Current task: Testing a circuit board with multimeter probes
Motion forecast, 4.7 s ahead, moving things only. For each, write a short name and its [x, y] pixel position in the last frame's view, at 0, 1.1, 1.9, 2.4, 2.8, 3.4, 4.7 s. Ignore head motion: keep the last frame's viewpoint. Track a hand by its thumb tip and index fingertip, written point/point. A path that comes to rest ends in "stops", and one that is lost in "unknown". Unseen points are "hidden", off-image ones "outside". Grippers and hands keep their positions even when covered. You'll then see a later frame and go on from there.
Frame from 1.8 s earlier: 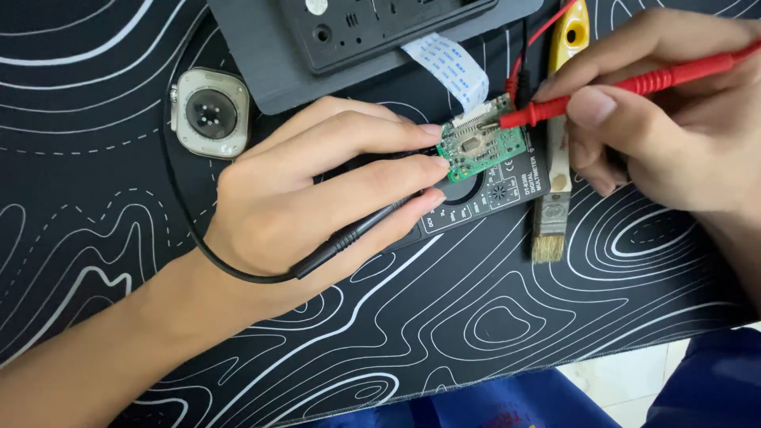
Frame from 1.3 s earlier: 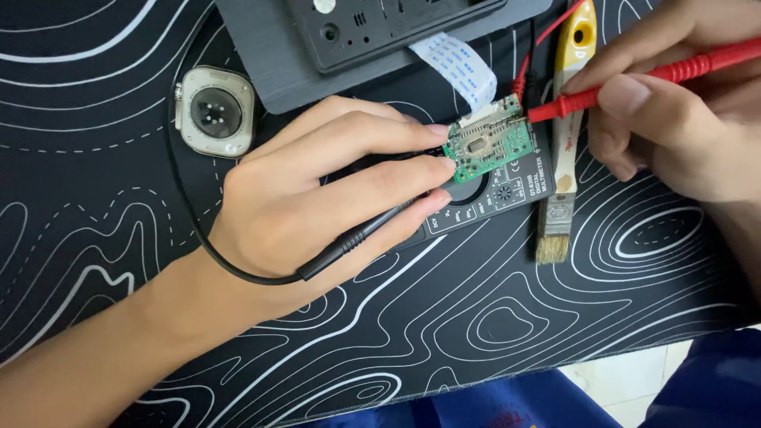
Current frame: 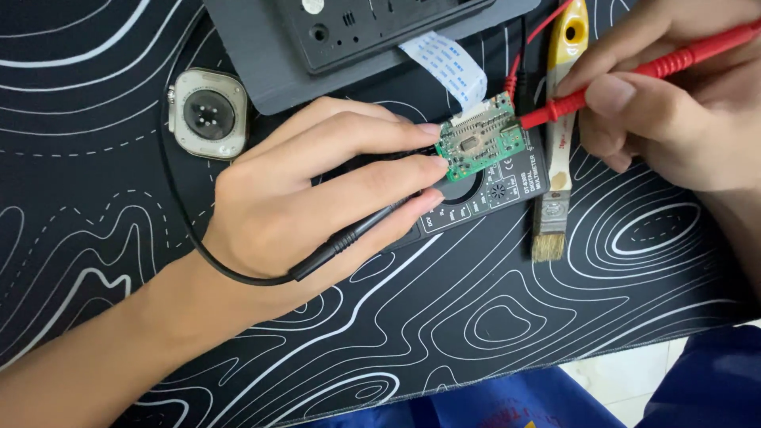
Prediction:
red multimeter probe: [630, 81] [609, 101] [601, 114] [626, 88] [610, 89] [614, 87] [608, 99]
right hand: [599, 73]/[571, 76] [564, 99]/[548, 92] [552, 120]/[540, 108] [584, 74]/[564, 85] [575, 87]/[555, 79] [577, 80]/[557, 78] [570, 98]/[548, 91]

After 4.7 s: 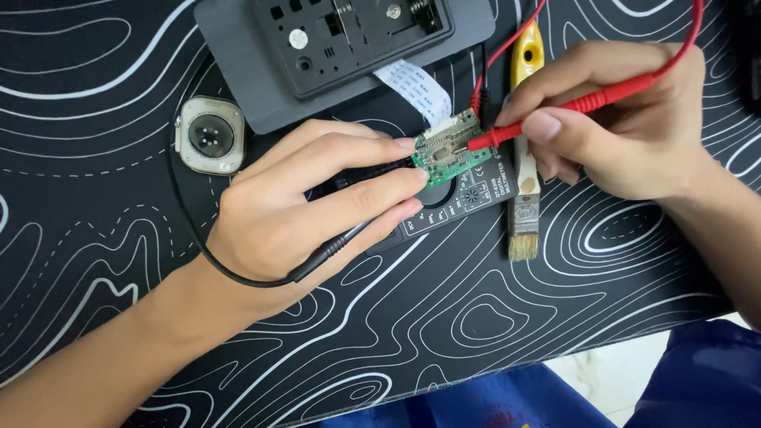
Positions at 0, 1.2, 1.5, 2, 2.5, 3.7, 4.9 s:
red multimeter probe: [559, 113] [542, 122] [542, 122] [534, 135] [526, 132] stops
black multimeter probe: [333, 247] [337, 217] [334, 209] [326, 205] [325, 199] [344, 242] [342, 246]
left hand: [415, 195]/[419, 175] [416, 213]/[425, 168] [415, 197]/[425, 166] [408, 193]/[419, 162] [411, 190]/[421, 158] [404, 205]/[418, 168] [407, 197]/[420, 168]
right hand: [526, 113]/[509, 108] [516, 121]/[498, 118] [514, 120]/[498, 116] [503, 138]/[486, 125] [494, 135]/[481, 122] [498, 141]/[486, 131] [498, 145]/[488, 120]

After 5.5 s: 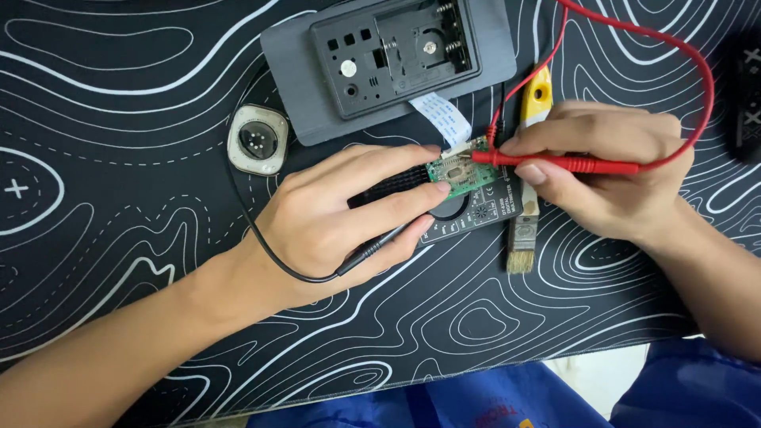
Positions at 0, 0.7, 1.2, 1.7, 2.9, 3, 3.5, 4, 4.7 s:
red multimeter probe: [552, 163] [549, 185] [558, 175] [562, 176] [494, 202] [493, 200] [490, 201] [570, 183] [572, 184]
right hand: [519, 160]/[513, 146] [518, 190]/[506, 173] [528, 174]/[520, 159] [528, 174]/[518, 158] [487, 214]/[505, 214] [489, 211]/[507, 214] [481, 216]/[497, 218] [572, 172]/[505, 163] [557, 199]/[497, 169]

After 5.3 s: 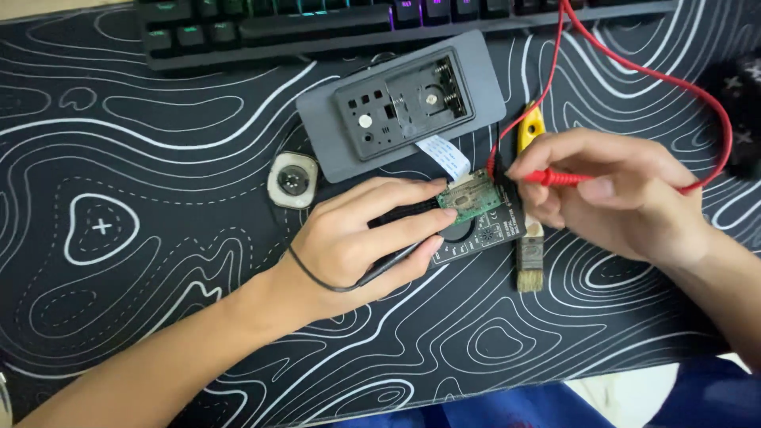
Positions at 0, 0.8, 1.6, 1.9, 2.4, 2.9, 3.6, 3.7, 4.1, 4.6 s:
red multimeter probe: [577, 181] [751, 107] [753, 124] [760, 123] [748, 104] [743, 103] [743, 97] [742, 97] [743, 106] [747, 110]
black patterned computer mouse: [737, 107] [750, 106] [749, 120] [751, 119] [741, 105] [738, 101] [741, 101] [739, 101] [745, 102] [745, 111]
right hand: [585, 191]/[522, 177] [719, 110]/[745, 68] [736, 111]/[733, 91] [740, 112]/[741, 89] [733, 108]/[736, 71] [724, 114]/[731, 68] [725, 110]/[730, 67] [724, 108]/[730, 65] [720, 127]/[737, 70] [720, 128]/[735, 77]

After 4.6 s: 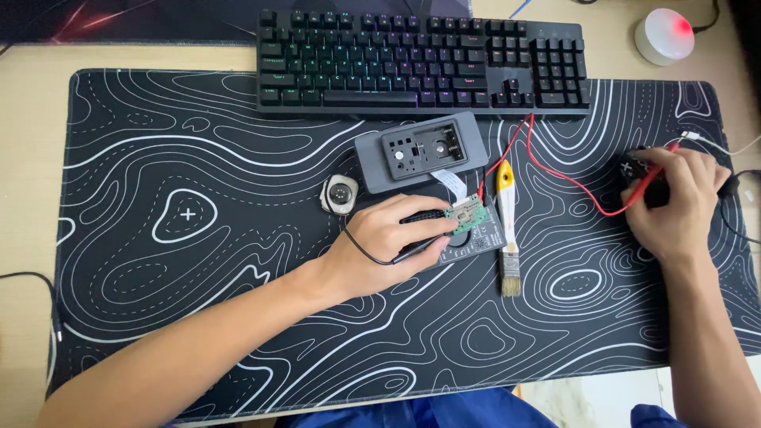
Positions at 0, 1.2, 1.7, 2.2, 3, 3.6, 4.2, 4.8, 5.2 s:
red multimeter probe: [649, 178] [652, 177] [559, 226] [521, 219] stops
right hand: [636, 191]/[636, 157] [640, 182]/[643, 156] [541, 226]/[509, 207] [498, 216]/[492, 206] stops

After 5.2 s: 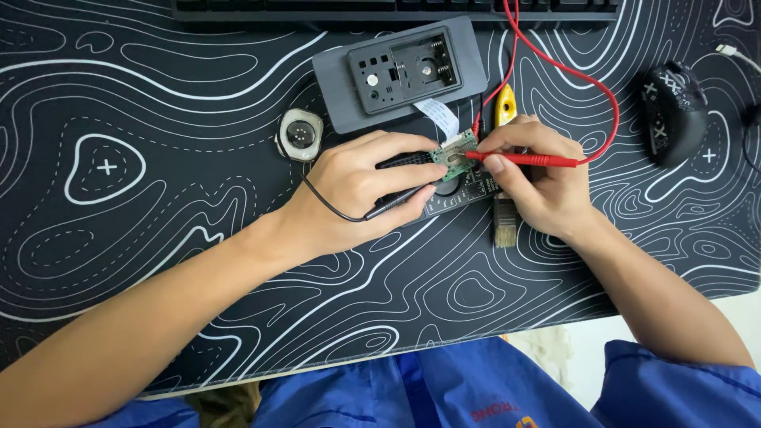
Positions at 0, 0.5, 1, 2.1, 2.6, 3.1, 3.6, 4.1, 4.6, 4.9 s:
red multimeter probe: [521, 159] [531, 170] [736, 111] [697, 115] [698, 108] [700, 105] [709, 107] [625, 149] [521, 158] [521, 148]
right hand: [488, 159]/[483, 146] [498, 164]/[492, 149] [719, 90]/[699, 79] [650, 122]/[668, 97] [657, 106]/[668, 94] [657, 106]/[669, 94] [663, 107]/[682, 88] [599, 144]/[572, 161] [488, 165]/[494, 158] [489, 159]/[490, 145]

